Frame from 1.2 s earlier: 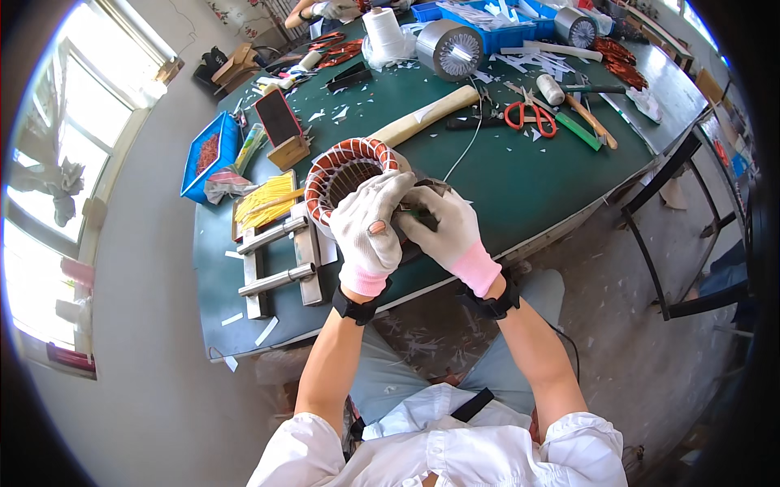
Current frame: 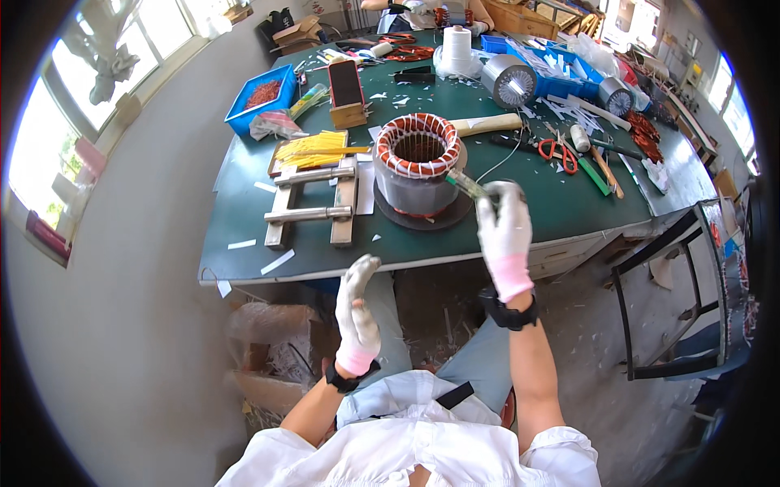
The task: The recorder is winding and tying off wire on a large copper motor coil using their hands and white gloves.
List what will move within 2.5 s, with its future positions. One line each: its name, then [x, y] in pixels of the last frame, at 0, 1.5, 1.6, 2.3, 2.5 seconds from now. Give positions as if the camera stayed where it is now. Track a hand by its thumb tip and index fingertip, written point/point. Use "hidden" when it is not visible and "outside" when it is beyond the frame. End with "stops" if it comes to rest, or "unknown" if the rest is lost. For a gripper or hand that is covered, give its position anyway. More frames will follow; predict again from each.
copper-wound motor stator: [418, 167] [426, 166] [427, 165] [424, 177] [424, 182]
small green thread snips: [468, 186] [470, 206] [475, 207] [528, 174] [528, 174]
flat pale wooden stick: [475, 125] [475, 125] [475, 125] [460, 142] [465, 131]
left hand: [359, 305]/[373, 262] [402, 148]/[422, 155] [404, 152]/[421, 158] [415, 203]/[415, 211] [417, 213]/[414, 204]
right hand: [486, 198]/[491, 193] [448, 209]/[474, 209] [458, 210]/[481, 211] [484, 160]/[470, 141] [490, 154]/[477, 135]

